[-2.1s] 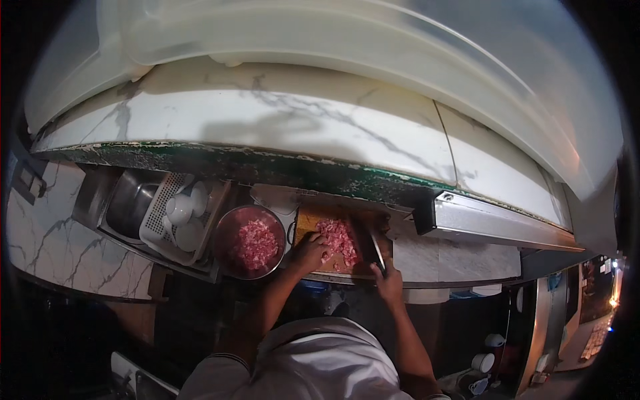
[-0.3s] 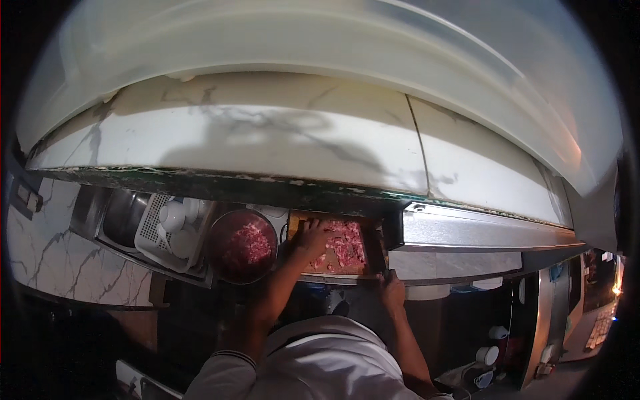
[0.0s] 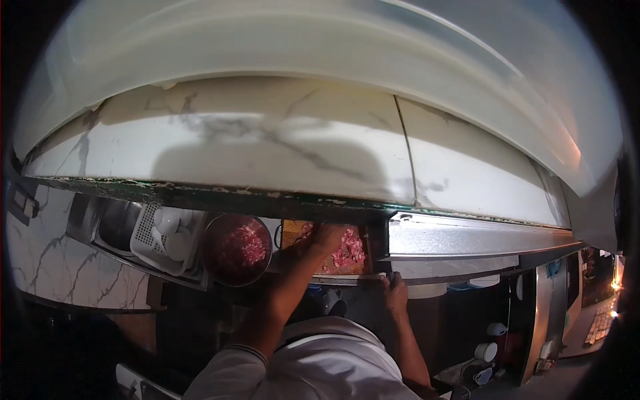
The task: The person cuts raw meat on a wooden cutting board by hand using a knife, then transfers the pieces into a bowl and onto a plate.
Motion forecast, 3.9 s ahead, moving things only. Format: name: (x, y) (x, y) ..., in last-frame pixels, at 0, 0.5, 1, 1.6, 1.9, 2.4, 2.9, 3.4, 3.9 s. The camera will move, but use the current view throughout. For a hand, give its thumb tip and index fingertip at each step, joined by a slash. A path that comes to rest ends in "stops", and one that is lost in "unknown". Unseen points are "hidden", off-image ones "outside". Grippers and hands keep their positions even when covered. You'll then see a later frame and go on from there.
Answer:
cleaver knife: (380, 252) (384, 276) (398, 267) (332, 254) (257, 257) (233, 246) (349, 271) (349, 267) (349, 263)
pile of chopped raw meat: (345, 247) (348, 250) (348, 244) (326, 242) (236, 248) (207, 263) (231, 256) stops
left hand: (349, 234)/(355, 224) (343, 230)/(346, 218) (325, 247)/(320, 223) (334, 244)/(324, 225) (239, 244)/(230, 229) (215, 269)/(217, 256) (227, 266)/(233, 251) (219, 249)/(226, 244) (218, 244)/(225, 239)
right hand: (388, 278)/(397, 282) (387, 282)/(396, 286) (393, 281)/(390, 289) (327, 269)/(330, 266) (258, 271)/(265, 270) (250, 270)/(257, 265) (352, 295)/(354, 291) stops

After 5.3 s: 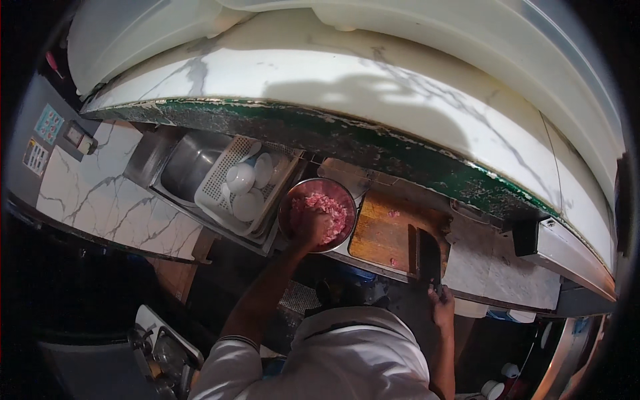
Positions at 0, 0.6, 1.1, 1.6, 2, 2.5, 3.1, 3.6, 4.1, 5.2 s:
cleaver knife: (429, 258) (429, 259) (418, 239) (402, 225) (399, 222) (396, 218) (396, 216) (395, 221) (397, 216) (388, 224)
small piece of raw meat: hidden (393, 213) (392, 235) (391, 235) stops
left hand: (328, 220)/(329, 219) (388, 213)/(389, 211) (390, 234)/(392, 231) (384, 234)/(387, 230) (381, 236)/(385, 232) (378, 237)/(381, 233) (376, 235)/(377, 231) (377, 238)/(380, 233) (378, 239)/(381, 234) (371, 240)/(374, 236)
right hand: (431, 289)/(434, 285) (435, 284)/(441, 281) (422, 265)/(429, 265) (401, 247)/(408, 247) (400, 247)/(407, 246) (394, 242)/(401, 241) (392, 243)/(399, 242) (398, 246)/(404, 244) (397, 241)/(406, 237) (401, 248)/(410, 242)

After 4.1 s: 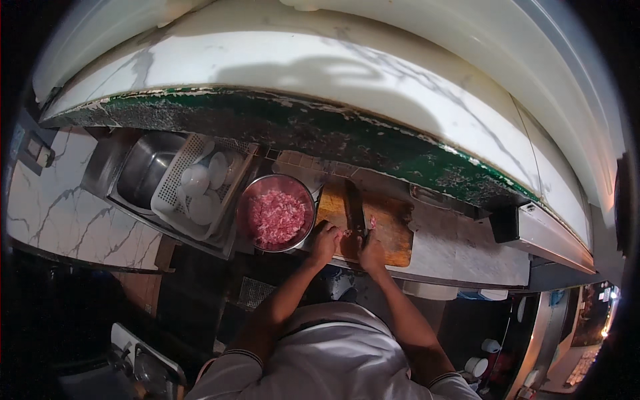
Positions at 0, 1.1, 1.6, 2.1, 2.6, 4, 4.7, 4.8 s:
cleaver knife: (356, 208) (347, 217) (353, 223) (375, 214) (394, 228) (308, 214) (338, 223) (341, 227)
pile of chopped raw meat: (277, 216) (277, 216) (277, 216) (277, 216) (277, 216) (270, 217) (263, 207) (270, 208)
left hand: (337, 234)/(340, 228) (331, 235)/(333, 231) (331, 235)/(330, 231) (340, 235)/(336, 217) (345, 206)/(353, 194) (253, 220)/(253, 211) (279, 217)/(280, 213) (278, 222)/(281, 218)
right hand: (359, 234)/(367, 229) (363, 241)/(372, 234) (368, 242)/(377, 237) (379, 234)/(387, 227) (396, 246)/(388, 253) (321, 247)/(319, 246) (347, 256)/(346, 260) (347, 258)/(346, 260)

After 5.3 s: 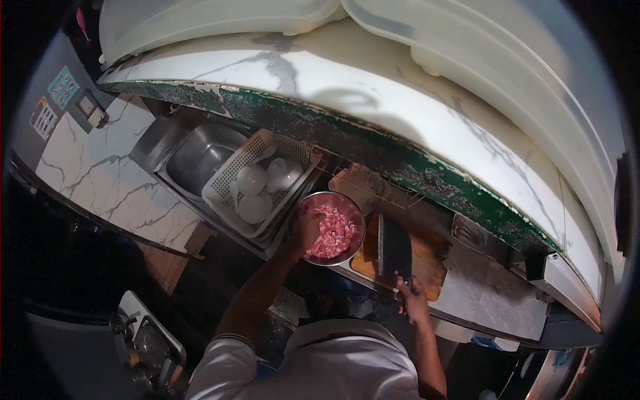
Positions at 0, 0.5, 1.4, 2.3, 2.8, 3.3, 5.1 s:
cleaver knife: (395, 249) (395, 247) (410, 249) (419, 258) (418, 254) (418, 255) (422, 260)
left hand: (315, 222)/(323, 216) (318, 232)/(321, 230) (317, 216)/(322, 212) (327, 222)/(328, 220) (325, 225)/(329, 210) (331, 223)/(328, 219) (339, 235)/(339, 231)
right hand: (398, 277)/(397, 281) (399, 277)/(397, 278) (409, 280)/(409, 275) (416, 287)/(417, 285) (418, 284)/(418, 278) (418, 286)/(417, 281) (420, 287)/(421, 287)

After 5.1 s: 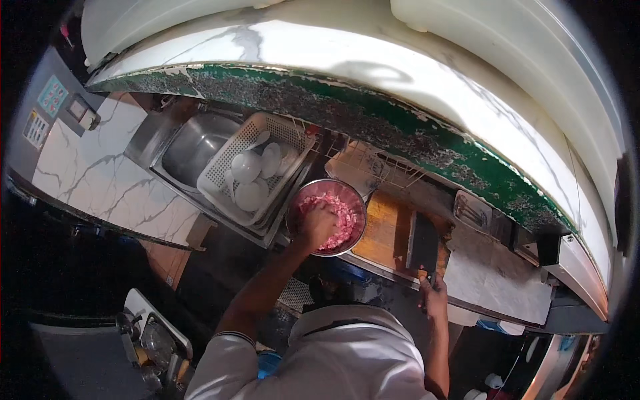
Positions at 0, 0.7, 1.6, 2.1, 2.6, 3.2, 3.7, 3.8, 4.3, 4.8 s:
cleaver knife: (423, 245) (413, 242) (405, 240) stops
pile of chopped raw meat: (332, 220) (321, 218) (319, 217) (315, 218) (317, 217) (317, 217) (319, 217) (317, 218) (315, 217) (325, 218)
left hand: (334, 220)/(335, 215) (326, 208)/(338, 202) (316, 216)/(321, 208) (315, 203)/(319, 198) (317, 201)/(323, 197) (319, 201)/(323, 194) (317, 206)/(320, 200) (316, 206)/(319, 201) (320, 210)/(322, 199) (314, 213)/(312, 209)
right hand: (422, 275)/(422, 274) (413, 272)/(413, 269) (405, 271)/(406, 267) stops

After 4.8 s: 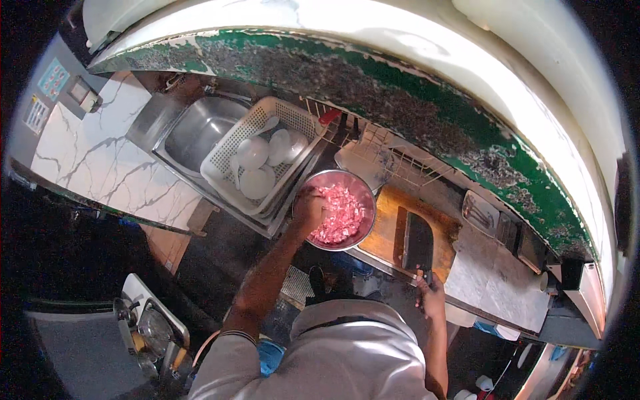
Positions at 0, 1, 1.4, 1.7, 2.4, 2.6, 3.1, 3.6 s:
cleaver knife: (419, 243) (426, 247) (422, 246) (425, 247) (353, 207) (332, 202) (415, 230) (420, 220)
pile of chopped raw meat: (338, 214) (345, 218) (340, 214) (328, 214) (278, 192) (278, 192) (296, 195) (312, 197)
left hand: (326, 209)/(324, 204) (347, 213)/(354, 208) (332, 209)/(334, 205) (320, 222)/(325, 209) (330, 245)/(342, 213) (311, 236)/(315, 206) (288, 183)/(293, 177) (308, 183)/(321, 180)
right hand: (418, 273)/(418, 273) (426, 277)/(427, 275) (422, 277)/(422, 276) (423, 276)/(432, 273) (364, 232)/(353, 241) (352, 226)/(341, 237) (416, 256)/(423, 251) (399, 238)/(405, 232)

